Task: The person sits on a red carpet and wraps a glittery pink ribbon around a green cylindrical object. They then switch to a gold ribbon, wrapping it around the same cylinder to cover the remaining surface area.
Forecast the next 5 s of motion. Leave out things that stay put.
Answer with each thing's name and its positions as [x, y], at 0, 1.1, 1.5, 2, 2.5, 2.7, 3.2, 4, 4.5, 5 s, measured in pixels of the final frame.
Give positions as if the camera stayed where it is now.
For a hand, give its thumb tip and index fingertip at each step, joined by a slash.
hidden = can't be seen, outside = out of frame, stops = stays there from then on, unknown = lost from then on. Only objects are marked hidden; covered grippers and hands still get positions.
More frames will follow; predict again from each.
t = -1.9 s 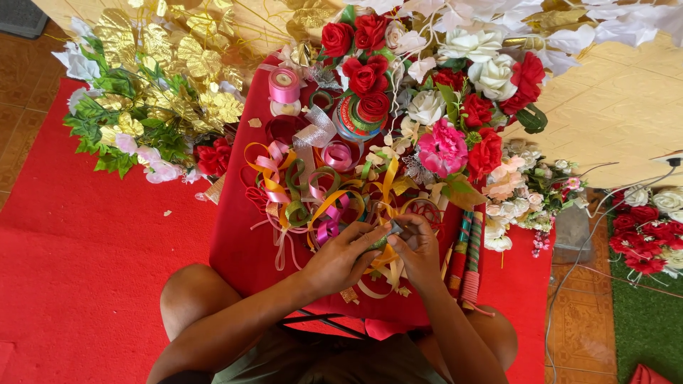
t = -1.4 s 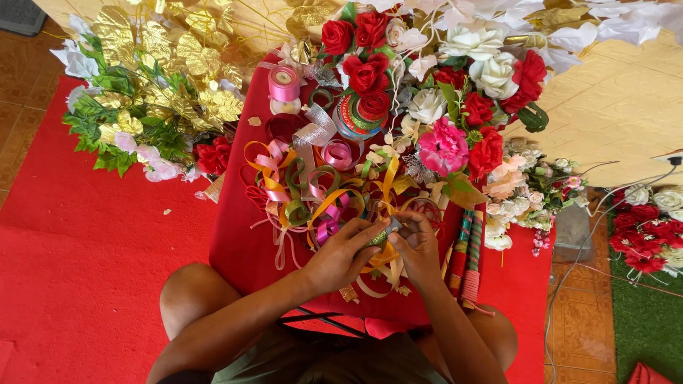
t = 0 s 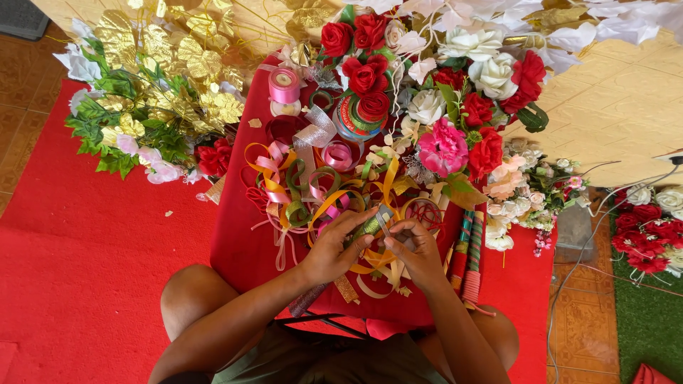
green and pink wrapped cylinder: [343, 257] [323, 313] [326, 332] [326, 336] [325, 337] [332, 335] [336, 338] [336, 336] stops
thin glittery pale pink ribbon: [385, 227] [367, 274] [368, 283] [368, 284] [366, 288] [367, 293] [369, 292] [367, 291] [364, 294] [363, 295]
left hand: [368, 234]/[375, 207] [343, 282]/[344, 249] [340, 295]/[345, 261] [335, 297]/[345, 271] [341, 307]/[346, 278] [345, 308]/[351, 284] [352, 311]/[357, 283] [353, 310]/[357, 286] [350, 317]/[350, 287] [344, 308]/[353, 288]
right hand: [387, 239]/[392, 233] [378, 296]/[376, 298] [381, 297]/[379, 298] [379, 295]/[378, 298] [377, 296]/[377, 299] [376, 297]/[375, 300] [377, 297]/[377, 300] [374, 297]/[372, 300] [365, 297]/[365, 301] [362, 302]/[364, 304]

